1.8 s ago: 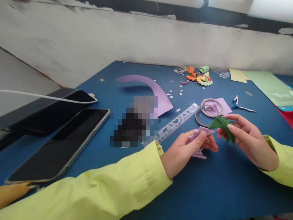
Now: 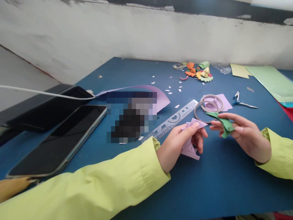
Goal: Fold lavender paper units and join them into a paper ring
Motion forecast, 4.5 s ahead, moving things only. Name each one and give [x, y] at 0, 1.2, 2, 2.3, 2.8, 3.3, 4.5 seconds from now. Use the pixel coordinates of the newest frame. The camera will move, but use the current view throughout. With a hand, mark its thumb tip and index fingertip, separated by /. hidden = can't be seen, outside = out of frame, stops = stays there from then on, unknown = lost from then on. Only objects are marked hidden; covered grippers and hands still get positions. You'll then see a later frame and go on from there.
lavender folded paper arc: [190, 137] [194, 154] [203, 163] stops
green folded paper arc: [224, 124] [224, 147] [221, 132] stops
thin double-sided tape roll: [206, 112] [206, 112] [214, 120] [214, 125] [205, 128] [199, 137] [204, 132]
left hand: [203, 122]/[207, 139] [207, 141]/[204, 161] [209, 138]/[214, 129] [206, 140]/[212, 140] [208, 150]/[210, 148] [212, 162]/[209, 155] [205, 152]/[209, 156]
right hand: [235, 125]/[220, 117] [221, 145]/[232, 154] [222, 125]/[219, 124] [230, 122]/[223, 121] [219, 123]/[210, 121] [218, 144]/[210, 138] [220, 132]/[211, 122]

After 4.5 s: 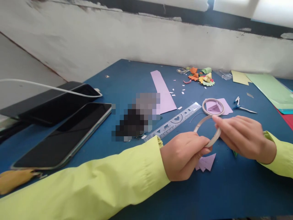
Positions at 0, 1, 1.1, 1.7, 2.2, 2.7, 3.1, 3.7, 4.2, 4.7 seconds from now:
thin double-sided tape roll: [207, 131] [199, 122] [202, 121] [197, 124] [199, 126] [197, 123] [192, 122] stops
small white piece of tape: hidden hidden hidden hidden hidden [216, 157] [214, 148] [214, 147] [214, 146] [211, 160]
left hand: [206, 152]/[210, 156] [211, 143]/[208, 140] [213, 150]/[209, 141] [204, 136]/[205, 142] [205, 140]/[209, 142] [198, 127]/[201, 139] [203, 130]/[196, 134] [208, 140]/[208, 145] [210, 146]/[214, 149] [203, 159]/[196, 172]
right hand: [221, 133]/[213, 123] [216, 134]/[212, 135] [214, 129]/[213, 132] [215, 140]/[207, 133] [217, 140]/[209, 140] [225, 162]/[215, 164] [221, 147]/[214, 146] [219, 151]/[208, 139] [219, 149]/[219, 152] [218, 158]/[219, 165]

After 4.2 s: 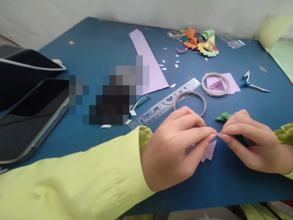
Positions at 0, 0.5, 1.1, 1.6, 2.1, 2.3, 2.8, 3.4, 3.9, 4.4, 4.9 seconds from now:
lavender folded paper arc: [208, 152] [208, 152] [208, 152] [208, 152] [208, 152] [208, 152] [207, 128] [211, 115] [205, 130] [200, 130] [203, 130]
small white piece of tape: [217, 134] [212, 149] [212, 149] [214, 150] [214, 150] [214, 150] hidden hidden hidden hidden hidden
left hand: [211, 135]/[217, 137] [202, 149]/[194, 161] [202, 162]/[209, 157] [204, 165]/[210, 158] [204, 162]/[206, 162] [205, 165]/[208, 150] [224, 186]/[197, 167] [223, 131]/[217, 152] [214, 146]/[206, 161] [217, 142]/[209, 162] [217, 141]/[209, 161]
right hand: [223, 137]/[223, 141] [220, 147]/[221, 154] [216, 150]/[222, 157] [228, 167]/[243, 168] [223, 171]/[230, 169] [224, 174]/[231, 167] [226, 143]/[228, 151] [226, 130]/[230, 133] [219, 141]/[224, 142] [219, 138]/[223, 135] [222, 139]/[222, 137]

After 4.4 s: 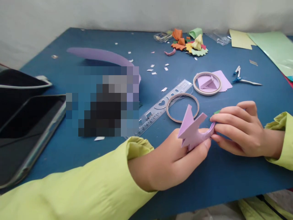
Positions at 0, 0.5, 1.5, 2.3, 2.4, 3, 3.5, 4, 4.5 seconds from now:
lavender folded paper arc: [194, 131] [197, 131] [196, 126] [196, 127] [197, 127] [183, 117] [187, 120] [187, 119] [194, 125]
small white piece of tape: hidden hidden hidden hidden hidden [207, 106] [211, 109] [214, 114] [217, 119]
left hand: [211, 141]/[205, 162] [211, 141]/[206, 161] [212, 140]/[207, 160] [212, 138]/[206, 159] [212, 138]/[207, 159] [205, 122]/[214, 138] [209, 127]/[214, 146] [208, 126]/[212, 149] [213, 135]/[214, 154]
right hand: [213, 137]/[218, 134] [216, 138]/[217, 136] [215, 133]/[217, 135] [216, 134]/[215, 137] [216, 133]/[216, 136] [226, 93]/[227, 100] [220, 113]/[216, 107] [217, 112]/[218, 115] [219, 124]/[220, 125]

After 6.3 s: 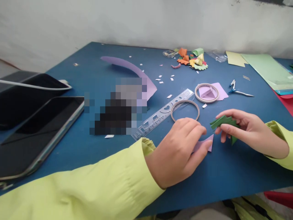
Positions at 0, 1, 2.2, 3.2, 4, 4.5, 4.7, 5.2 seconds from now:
lavender folded paper arc: [204, 145] [199, 144] [203, 146] [211, 158] [210, 162] [210, 162] [209, 163] [213, 163]
green folded paper arc: [225, 124] [228, 160] [234, 145] [231, 166] [229, 168] [228, 167] [227, 167] [232, 168]
left hand: [208, 141]/[207, 140] [214, 143]/[211, 154] [205, 150]/[198, 145] [212, 167]/[208, 157] [213, 171]/[214, 162] [213, 172]/[215, 161] [217, 176]/[215, 162] [226, 183]/[220, 163]
right hand: [220, 127]/[215, 119] [216, 147]/[218, 166] [235, 153]/[220, 140] [231, 181]/[229, 170] [232, 184]/[226, 168] [229, 181]/[224, 165] [226, 174]/[224, 163] [234, 177]/[224, 164]

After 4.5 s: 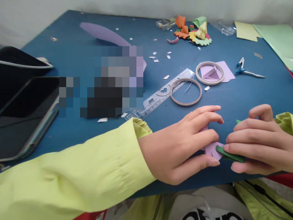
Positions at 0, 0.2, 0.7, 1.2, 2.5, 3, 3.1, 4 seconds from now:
lavender folded paper arc: [212, 149] [211, 149] [216, 151] [218, 155] [219, 158] [218, 155] [219, 156] [219, 146]
green folded paper arc: [231, 155] [230, 155] [237, 156] [237, 157] [234, 157] [233, 154] [233, 155] [233, 141]
left hand: [216, 160]/[218, 148] [219, 164]/[217, 148] [231, 173]/[223, 150] [231, 181]/[220, 150] [232, 186]/[219, 150] [230, 174]/[221, 147] [231, 174]/[221, 148] [219, 159]/[233, 146]
right hand: [232, 168]/[227, 152] [229, 162]/[227, 150] [240, 166]/[228, 152] [239, 159]/[235, 153] [237, 169]/[227, 155] [236, 169]/[228, 152] [237, 172]/[228, 154] [233, 153]/[229, 142]

